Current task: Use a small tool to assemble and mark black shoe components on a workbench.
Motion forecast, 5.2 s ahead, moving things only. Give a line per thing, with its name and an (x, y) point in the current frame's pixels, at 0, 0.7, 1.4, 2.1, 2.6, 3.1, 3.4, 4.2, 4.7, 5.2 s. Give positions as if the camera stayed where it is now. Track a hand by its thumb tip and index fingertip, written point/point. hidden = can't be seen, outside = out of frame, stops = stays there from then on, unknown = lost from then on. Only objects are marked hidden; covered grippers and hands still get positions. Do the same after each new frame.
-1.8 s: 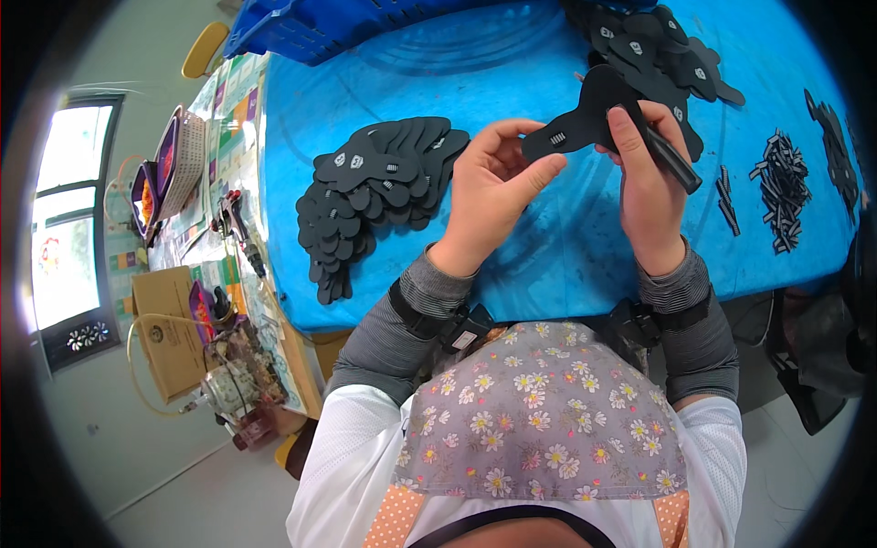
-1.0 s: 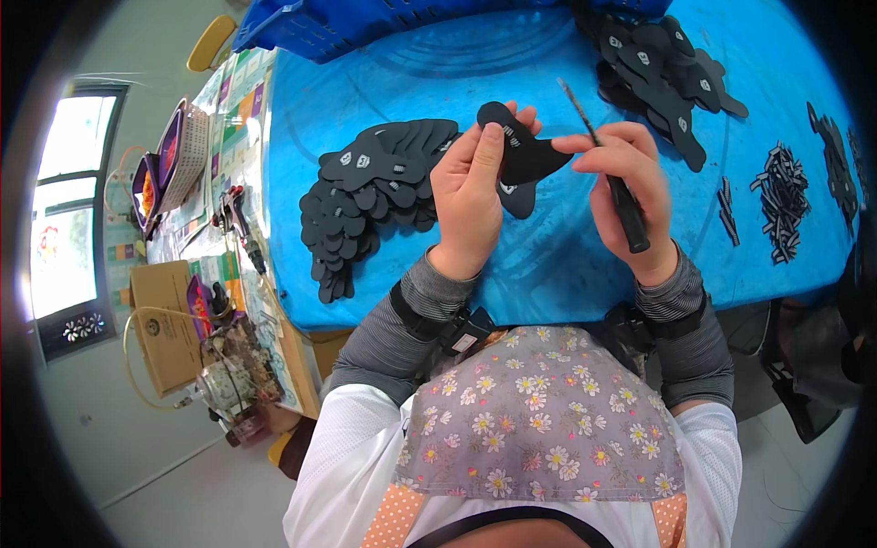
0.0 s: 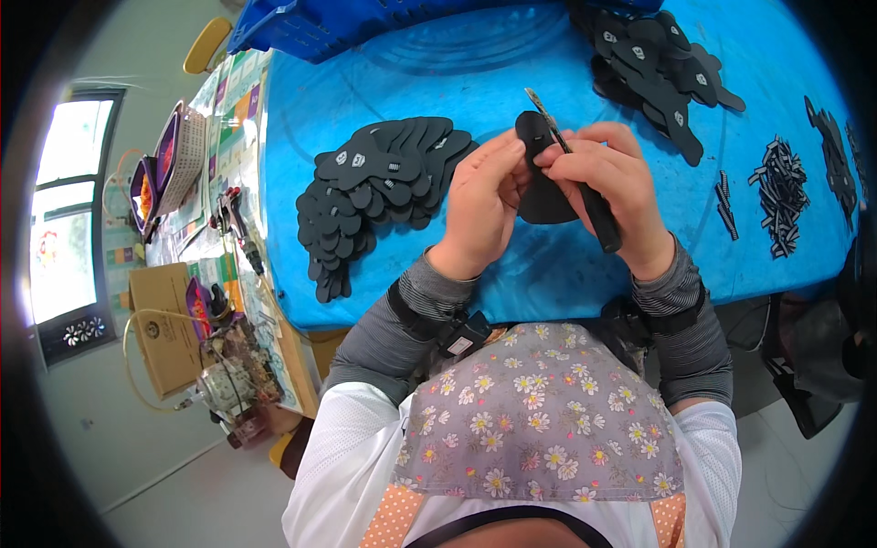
black-handled threading tool: (581, 184) (628, 139) (669, 128) (642, 143) (618, 153) (675, 149) (627, 140) (629, 147) (639, 147) (631, 150)
black shoe piece with logo: (540, 175) (578, 187) (536, 166) (556, 174) (566, 193) (561, 184) (572, 198) (567, 202) (559, 190) (552, 206)
left hand: (514, 136)/(545, 130) (572, 191)/(582, 150) (532, 140)/(535, 132) (547, 156)/(547, 140) (562, 171)/(562, 153) (556, 164)/(558, 148) (573, 186)/(576, 169) (572, 177)/(570, 180) (560, 157)/(573, 179) (549, 146)/(564, 186)
right hand: (557, 180)/(555, 170) (589, 143)/(597, 123) (691, 117)/(654, 109) (646, 113)/(629, 133) (596, 125)/(594, 151) (667, 110)/(633, 114) (591, 131)/(593, 125) (580, 140)/(588, 134) (592, 129)/(601, 123) (585, 135)/(593, 131)

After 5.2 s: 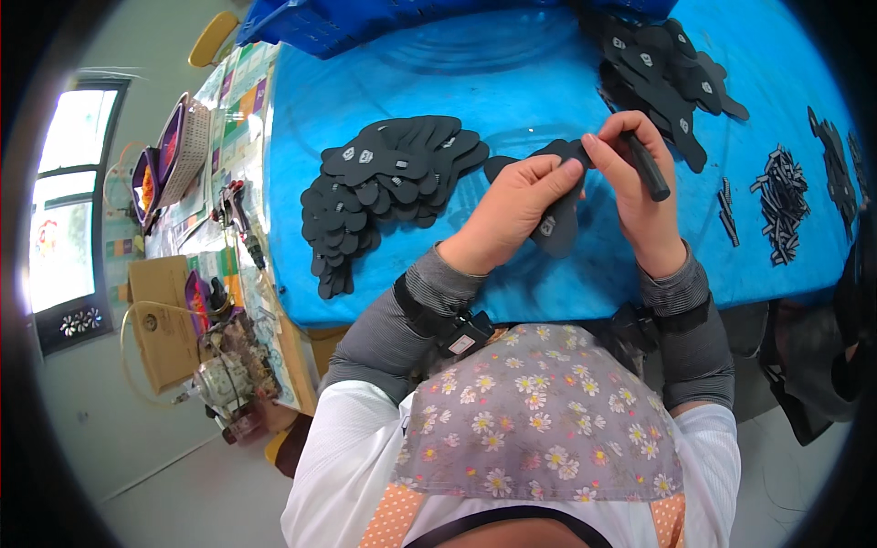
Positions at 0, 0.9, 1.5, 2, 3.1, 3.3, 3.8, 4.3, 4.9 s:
black-handled threading tool: (640, 156) (646, 144) (643, 142) (619, 152) (621, 155) (624, 154) (707, 183) (733, 205) (757, 210)
black shoe piece with logo: (560, 208) (446, 201) (377, 201) (367, 164) stops
black shoe piece with logo: (528, 159) (528, 159) (543, 174) (554, 170) (533, 180) (550, 190) (534, 169) (557, 199) (564, 201)
left hand: (559, 148)/(573, 189) (463, 164)/(454, 137) (559, 184)/(544, 162) (390, 156)/(362, 149) (504, 147)/(505, 117) (549, 172)/(546, 170) (530, 137)/(548, 148) (566, 170)/(582, 166) (568, 166)/(589, 176)
right hand: (596, 139)/(604, 135) (609, 119)/(602, 131) (607, 118)/(604, 127) (576, 147)/(590, 138) (573, 153)/(580, 144) (579, 153)/(588, 139) (681, 151)/(697, 143) (721, 194)/(732, 190) (741, 179)/(748, 184)

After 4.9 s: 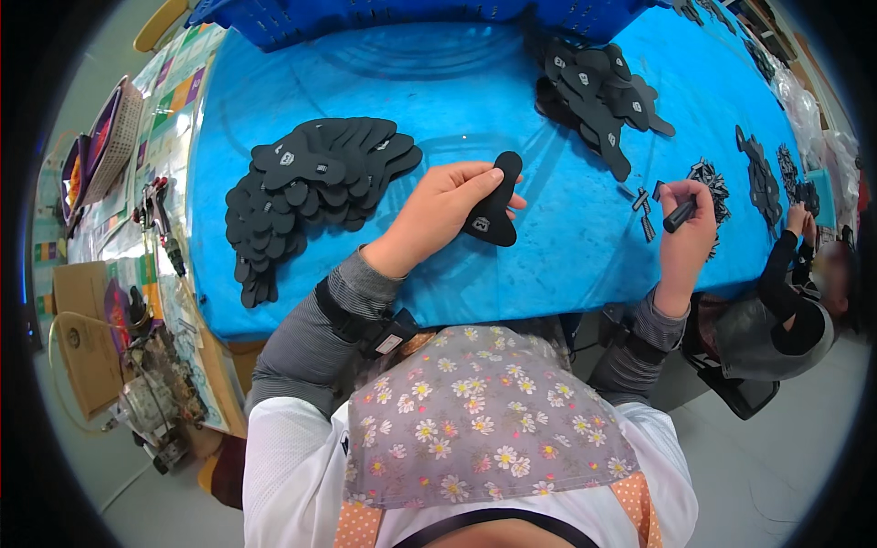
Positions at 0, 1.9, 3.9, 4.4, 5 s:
black-handled threading tool: (678, 212) (535, 226) (510, 193) (516, 212) (534, 124)
black shoe piece with logo: (493, 205) (486, 191) (456, 171) (432, 156) (477, 194)
small black-and-white striped strip: (659, 190) (486, 177) hidden hidden (490, 169)
left hand: (499, 172)/(517, 182) (484, 157)/(501, 147) (452, 134)/(456, 128) (417, 114)/(431, 118) (476, 152)/(448, 121)
right hand: (662, 186)/(669, 190) (523, 212)/(529, 204) (473, 174)/(490, 171) (481, 188)/(492, 180) (489, 116)/(492, 109)

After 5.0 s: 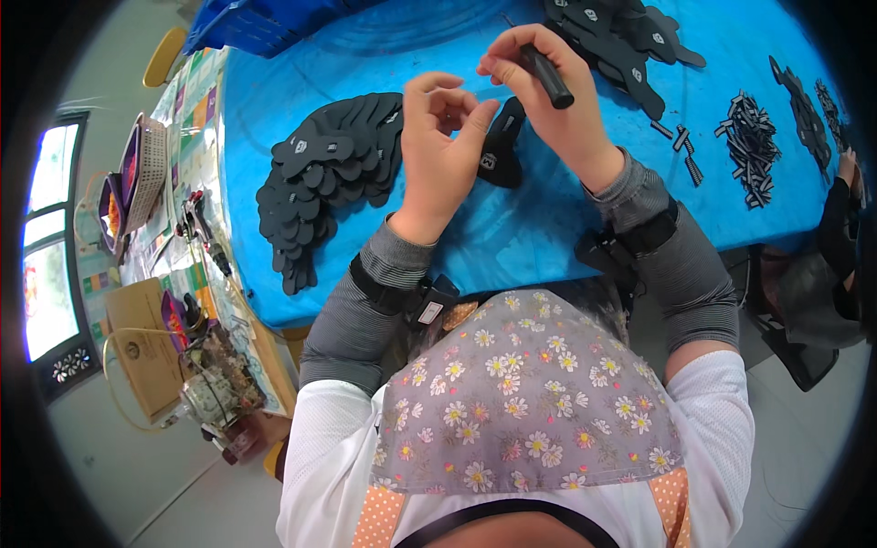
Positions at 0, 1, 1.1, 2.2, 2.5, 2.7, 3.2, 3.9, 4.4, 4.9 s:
black-handled threading tool: (541, 68) (501, 66) (509, 64) (567, 69) (554, 88) (559, 90) (561, 85) (580, 113) (535, 155) (530, 151)
black shoe piece with logo: (500, 151) (500, 151) (500, 151) (502, 146) (488, 134) (496, 143) (461, 90) (447, 83) (429, 79) (427, 80)
small black-and-white striped strip: (508, 123) (508, 123) (508, 123) (505, 124) (488, 120) (505, 130) (497, 92) (482, 105) (467, 106) (463, 107)
left hand: (489, 108)/(452, 83) (620, 219)/(607, 170) (614, 218)/(607, 165) (514, 148)/(488, 119) (503, 136)/(495, 124) (513, 151)/(509, 128) (473, 101)/(479, 89) (457, 92)/(472, 84) (434, 87)/(459, 82) (424, 86)/(452, 85)
right hand: (491, 68)/(493, 60) (480, 51)/(481, 46) (472, 53)/(480, 48) (522, 69)/(541, 68) (510, 99)/(521, 90) (511, 103)/(520, 88) (516, 89)/(524, 78) (553, 97)/(559, 81) (519, 144)/(518, 132) (511, 148)/(510, 135)

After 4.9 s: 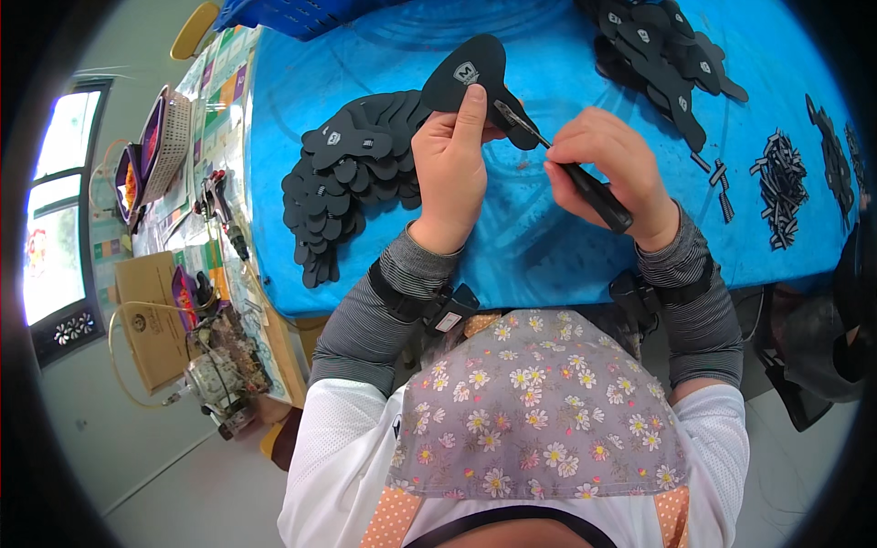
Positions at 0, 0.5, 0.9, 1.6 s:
black shoe piece with logo: (477, 85) (479, 85) (504, 95) (480, 84)
left hand: (472, 91)/(499, 92) (477, 92)/(500, 94) (500, 100)/(503, 87) (469, 84)/(491, 104)

